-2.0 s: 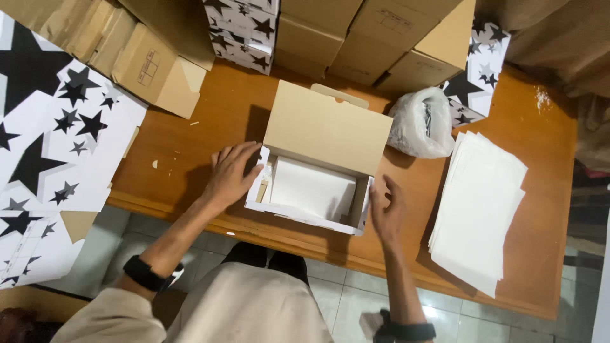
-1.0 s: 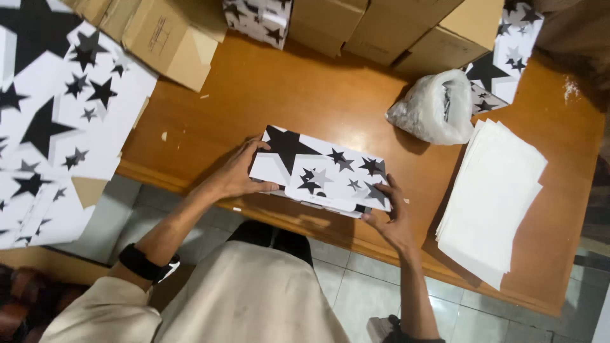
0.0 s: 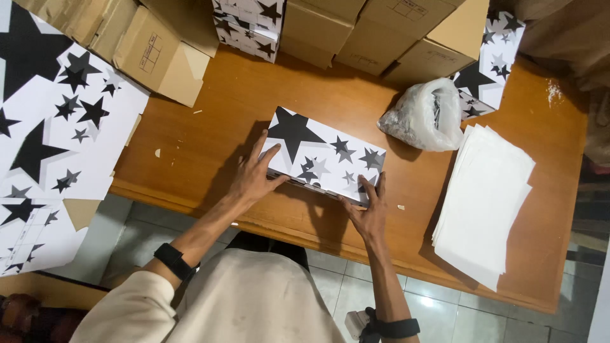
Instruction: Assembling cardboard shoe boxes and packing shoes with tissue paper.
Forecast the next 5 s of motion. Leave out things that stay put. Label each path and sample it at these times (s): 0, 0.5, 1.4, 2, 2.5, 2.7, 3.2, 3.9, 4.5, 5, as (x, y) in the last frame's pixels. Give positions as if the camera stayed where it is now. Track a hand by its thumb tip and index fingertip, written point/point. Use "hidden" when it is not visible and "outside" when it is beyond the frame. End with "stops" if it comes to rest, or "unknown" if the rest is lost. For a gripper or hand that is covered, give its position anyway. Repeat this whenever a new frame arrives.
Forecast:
white shoe box with black stars: (324, 157) (323, 150) (327, 141) (333, 133) (338, 133) (338, 134) (327, 141) (315, 153) (327, 147) (327, 147)
left hand: (287, 180)/(278, 146) (306, 183)/(281, 136) (317, 171)/(272, 127) (322, 160)/(273, 120) (319, 154)/(274, 110) (314, 161)/(273, 114) (299, 165)/(258, 138) (290, 178)/(254, 153) (291, 173)/(266, 135) (295, 172)/(268, 135)
right hand: (340, 198)/(360, 177) (340, 193)/(360, 175) (340, 180)/(362, 168) (348, 177)/(365, 169) (354, 175)/(372, 168) (351, 178)/(369, 173) (349, 183)/(366, 178) (335, 189)/(367, 179) (344, 189)/(359, 179) (345, 188)/(358, 181)

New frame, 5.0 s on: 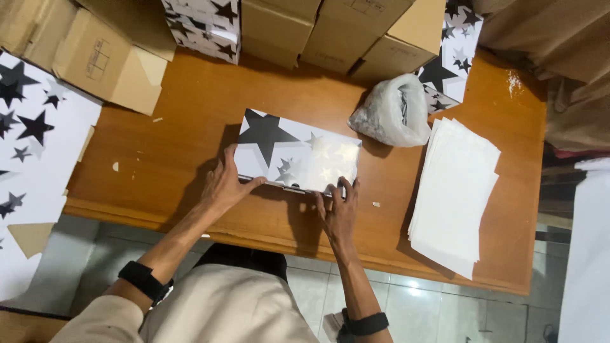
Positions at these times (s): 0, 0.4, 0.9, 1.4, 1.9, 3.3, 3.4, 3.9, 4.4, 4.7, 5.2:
white shoe box with black stars: (297, 153) (298, 151) (300, 151) (302, 152) (301, 152) (302, 157) (302, 157) (300, 154) (300, 157) (300, 161) (343, 171)
left hand: (265, 181)/(235, 144) (268, 180)/(236, 142) (271, 180)/(269, 153) (278, 194)/(271, 155) (281, 188)/(271, 154) (281, 186)/(273, 158) (281, 186)/(274, 157) (282, 188)/(270, 155) (283, 191)/(267, 155) (248, 167)/(230, 146) (261, 142)/(246, 134)
right hand: (318, 193)/(331, 186) (319, 196)/(327, 185) (317, 196)/(317, 188) (302, 195)/(314, 183) (299, 197)/(298, 187) (299, 199)/(295, 186) (298, 197)/(295, 186) (298, 198)/(299, 190) (296, 194)/(307, 184) (347, 183)/(375, 176) (383, 206)/(395, 187)

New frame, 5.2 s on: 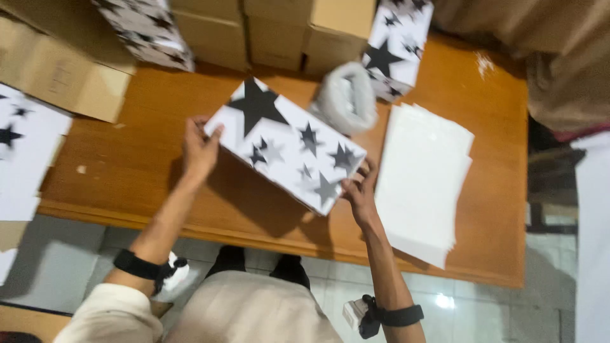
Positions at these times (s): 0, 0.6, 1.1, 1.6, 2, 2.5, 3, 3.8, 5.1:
white shoe box with black stars: (286, 145) (448, 93) (418, 33) (411, 20) (404, 22) stops
white shoe box with black stars: (23, 167) (23, 167) (23, 167) (23, 167) (23, 167) (23, 167) (23, 167) (75, 162) (289, 154)
left hand: (223, 130)/(209, 125) (379, 171)/(368, 126) (378, 121)/(366, 89) (381, 116)/(363, 76) (373, 120)/(360, 91) (294, 154)/(285, 133) (83, 182)/(11, 197) outside (210, 156)/(216, 152)
right hand: (344, 184)/(361, 167) (443, 164)/(416, 152) (429, 95)/(419, 99) (419, 62)/(402, 62) (435, 67)/(407, 69) (357, 124)/(361, 124) (137, 157)/(132, 142) (128, 119)/(139, 93) (349, 187)/(340, 199)

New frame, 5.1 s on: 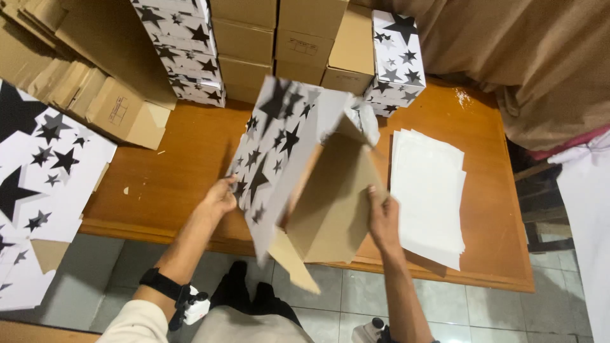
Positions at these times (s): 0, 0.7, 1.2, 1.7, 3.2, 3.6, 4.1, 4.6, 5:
white shoe box with black stars: (305, 176) (289, 189) (277, 187) (281, 183) (288, 192) (282, 181) (282, 177) (282, 176) (280, 171)
left hand: (236, 180)/(241, 176) (282, 205)/(262, 168) (286, 187)/(266, 148) (251, 172)/(237, 164) (229, 162)/(230, 169) (249, 168)/(237, 152) (270, 192)/(265, 160) (276, 185)/(265, 155) (268, 174)/(254, 143)
right hand: (368, 187)/(360, 202) (335, 207)/(335, 185) (341, 217)/(327, 192) (326, 172)/(326, 163) (340, 190)/(349, 175) (331, 183)/(346, 158) (321, 188)/(335, 164) (319, 188)/(323, 169) (319, 185)/(319, 168)

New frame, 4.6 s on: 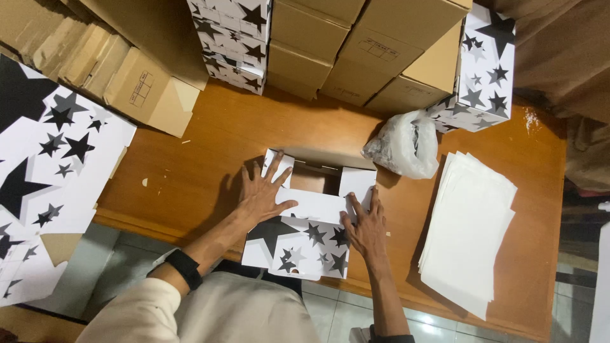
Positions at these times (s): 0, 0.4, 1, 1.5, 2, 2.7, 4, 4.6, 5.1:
white shoe box with black stars: (310, 205) (309, 201) (305, 204) (305, 203) (309, 202) (334, 188) (317, 195) (306, 198) (309, 197)
white tissue paper sheet: (467, 232) (467, 232) (467, 232) (467, 232) (467, 232) (467, 232) (467, 232) (467, 232) (443, 222)
left hand: (297, 205)/(288, 166) (290, 192)/(279, 154) (290, 208)/(289, 166) (277, 188)/(261, 153) (279, 200)/(258, 156) (199, 140)/(240, 136) (283, 225)/(276, 224) (300, 238)/(299, 224) (380, 282)/(376, 277)
right hand: (345, 215)/(352, 194) (346, 213)/(349, 194) (343, 206)/(360, 187) (343, 206)/(372, 183) (344, 216)/(370, 189) (446, 240)/(423, 211) (328, 235)/(331, 233) (350, 233)/(348, 219) (458, 290)/(483, 300)

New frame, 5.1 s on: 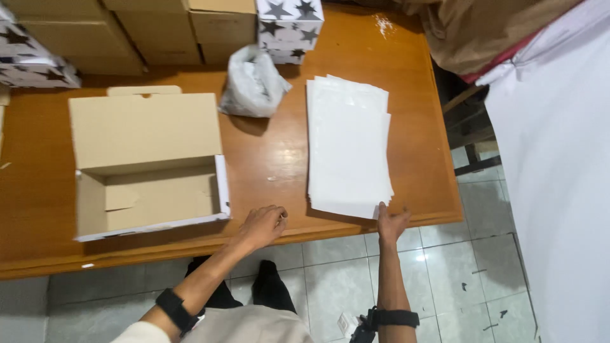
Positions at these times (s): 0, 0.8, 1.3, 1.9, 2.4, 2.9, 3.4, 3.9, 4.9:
white tissue paper sheet: (349, 148) (343, 196) (307, 206) (160, 181) (173, 166) (184, 191) (174, 183) (178, 171) (162, 173)
left hand: (284, 221)/(283, 218) (319, 211)/(307, 204) (267, 206)/(270, 202) (129, 180)/(116, 158) (179, 194)/(186, 195) (173, 205)/(192, 187) (179, 187)/(180, 174) (179, 177)/(179, 159) (153, 174)/(151, 146)
right hand: (380, 204)/(403, 203) (363, 276)/(358, 254) (329, 220)/(327, 217) (219, 179)/(232, 157) (209, 188)/(202, 178) (208, 205)/(200, 186) (262, 110)/(259, 109) (281, 94)/(276, 89) (219, 151)/(220, 132)

